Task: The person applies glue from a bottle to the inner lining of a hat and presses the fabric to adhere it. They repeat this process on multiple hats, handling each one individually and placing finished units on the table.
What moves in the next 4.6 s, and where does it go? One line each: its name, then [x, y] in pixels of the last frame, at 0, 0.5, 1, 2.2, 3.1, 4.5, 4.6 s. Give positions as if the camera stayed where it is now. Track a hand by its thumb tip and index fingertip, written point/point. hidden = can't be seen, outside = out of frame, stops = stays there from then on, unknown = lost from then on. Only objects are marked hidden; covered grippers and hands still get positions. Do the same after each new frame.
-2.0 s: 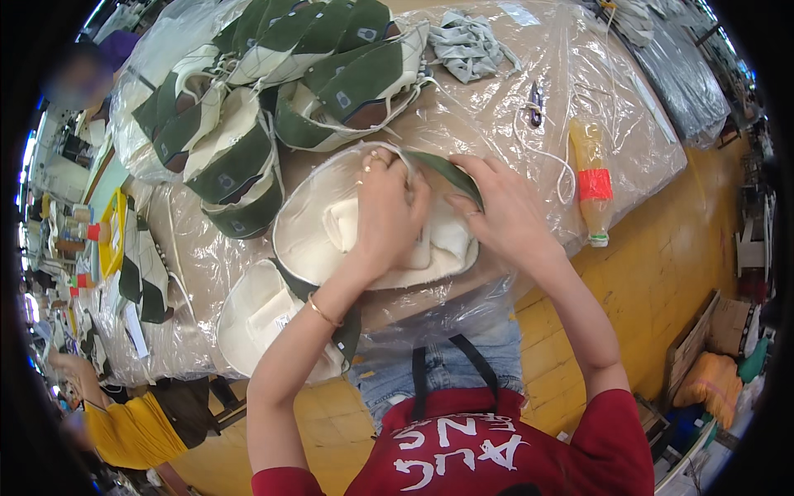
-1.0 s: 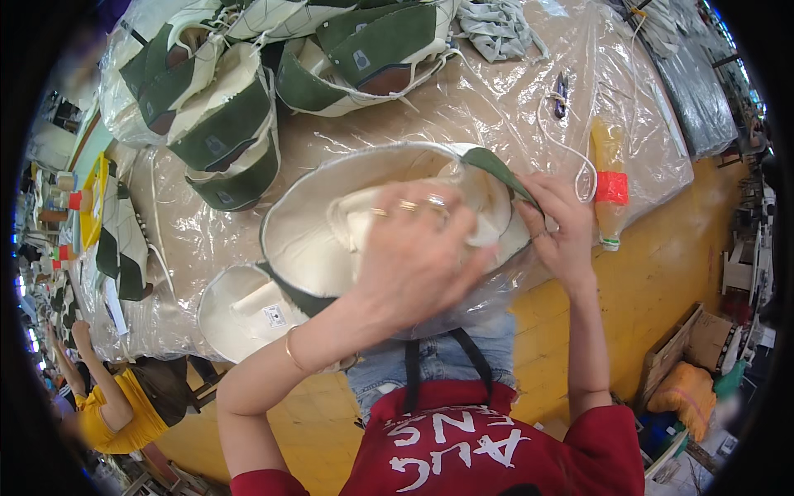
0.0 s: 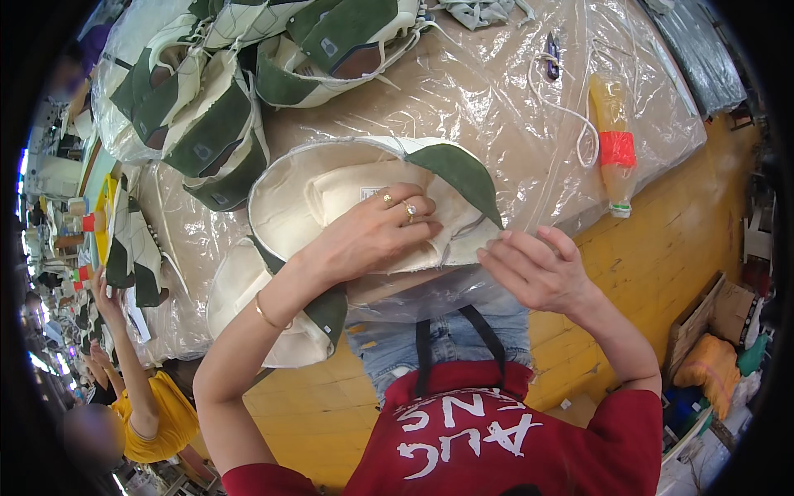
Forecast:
left hand: [411, 243]/[437, 229] [412, 237]/[433, 220] [449, 270]/[425, 255] [435, 239]/[429, 242] [442, 229]/[431, 235] [470, 221]/[458, 226] [470, 221]/[458, 227]
right hand: [502, 261]/[489, 251] [498, 264]/[491, 254] [493, 259]/[485, 245] [482, 266]/[465, 250] [487, 270]/[468, 250] [490, 234]/[537, 174] [490, 234]/[537, 174]

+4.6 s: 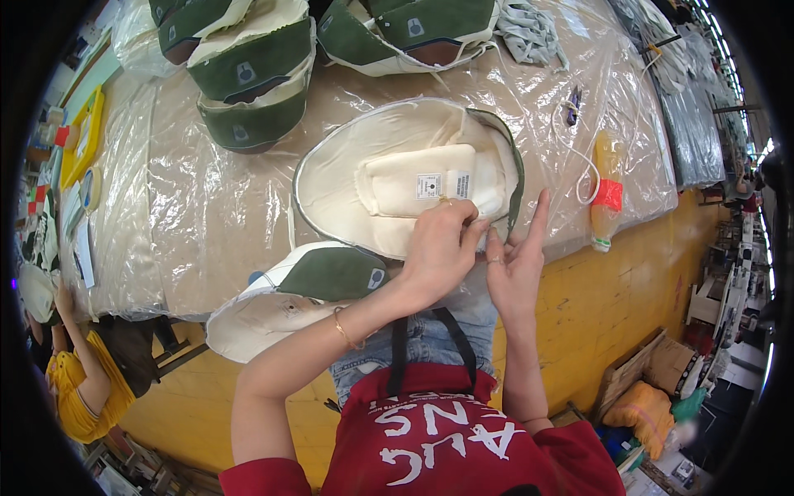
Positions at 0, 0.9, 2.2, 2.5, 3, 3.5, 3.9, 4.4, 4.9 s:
green and cream shoe upper: [407, 180] [408, 169] [420, 229] [426, 224] [425, 217] [483, 195] [409, 158] stops
left hand: [482, 220]/[468, 223] [481, 223]/[472, 219] [463, 237]/[453, 218] [478, 190]/[501, 159] [466, 184]/[481, 161] [446, 237]/[452, 208] [314, 339]/[308, 340] [345, 332]/[355, 331] [335, 337]/[339, 336]
right hand: [495, 237]/[545, 194] [491, 229]/[519, 184] [497, 140]/[506, 146] [522, 152]/[529, 164] [520, 137]/[524, 148] [493, 99]/[499, 96] [292, 135]/[289, 92] [227, 291]/[187, 272] [307, 261]/[264, 223]

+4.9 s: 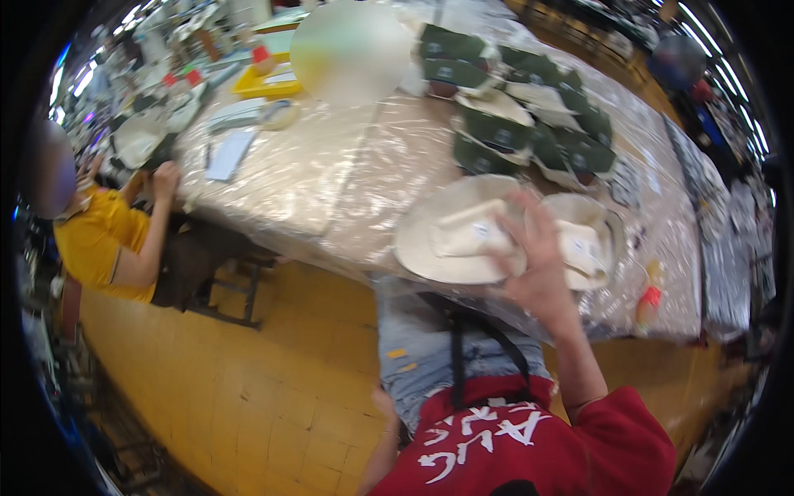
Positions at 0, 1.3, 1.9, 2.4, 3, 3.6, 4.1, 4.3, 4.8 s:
green and cream shoe upper: [578, 242] [482, 151] [423, 146] [435, 148] stops
left hand: [385, 379]/[385, 380] [352, 377]/[355, 383] [300, 347]/[306, 357] [267, 293]/[271, 300] [288, 269]/[266, 275] [288, 265]/[266, 274] [289, 266]/[266, 275] stops
right hand: [500, 258]/[504, 218] [481, 109]/[460, 104] [428, 129]/[416, 128] [378, 138]/[358, 133] [240, 184]/[224, 181] [236, 199]/[221, 194] [197, 163]/[194, 160] [208, 199]/[203, 197] [250, 274]/[245, 273]

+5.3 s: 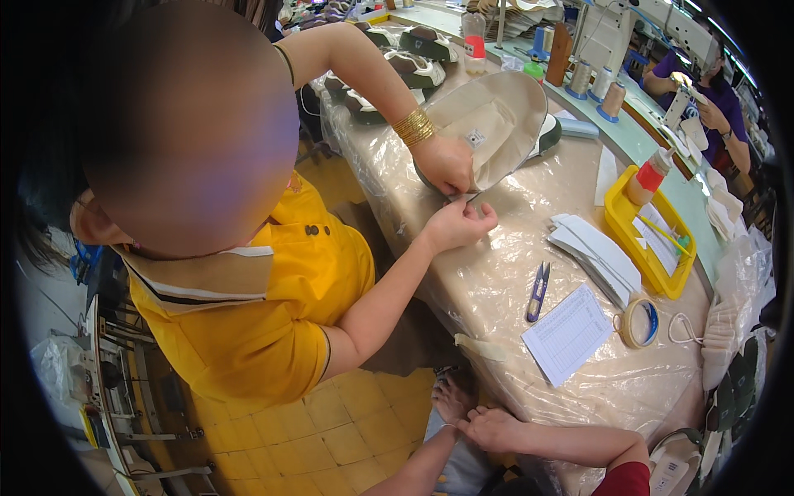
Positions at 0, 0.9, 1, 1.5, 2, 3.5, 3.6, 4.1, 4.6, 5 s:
right hand: [471, 433]/[466, 424] [472, 436]/[455, 421] [472, 436]/[455, 421] [474, 436]/[455, 421] [474, 435]/[456, 421] [462, 465]/[448, 453] [482, 468]/[468, 456] [503, 192]/[484, 189] [515, 194]/[489, 184] [496, 171]/[470, 173]

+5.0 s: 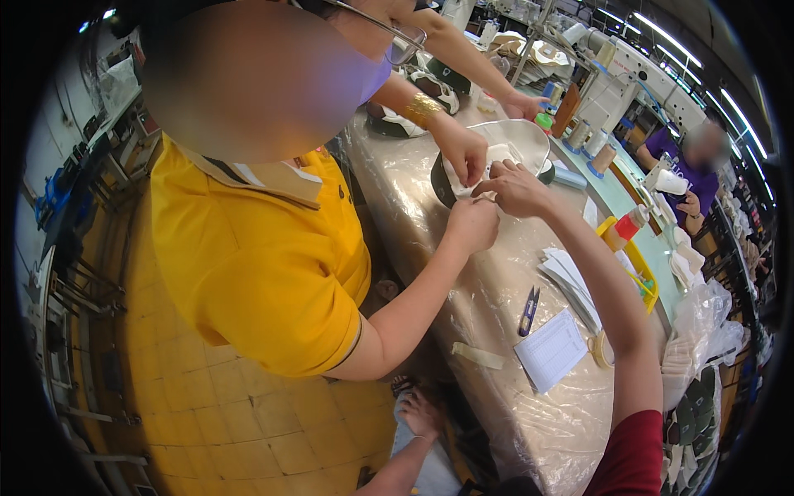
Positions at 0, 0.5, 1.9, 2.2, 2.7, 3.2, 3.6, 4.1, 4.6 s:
right hand: [502, 201]/[477, 199] [496, 222]/[470, 222] [501, 229]/[489, 198] [555, 305]/[554, 283] [523, 481]/[542, 464] [517, 475]/[534, 465] stops

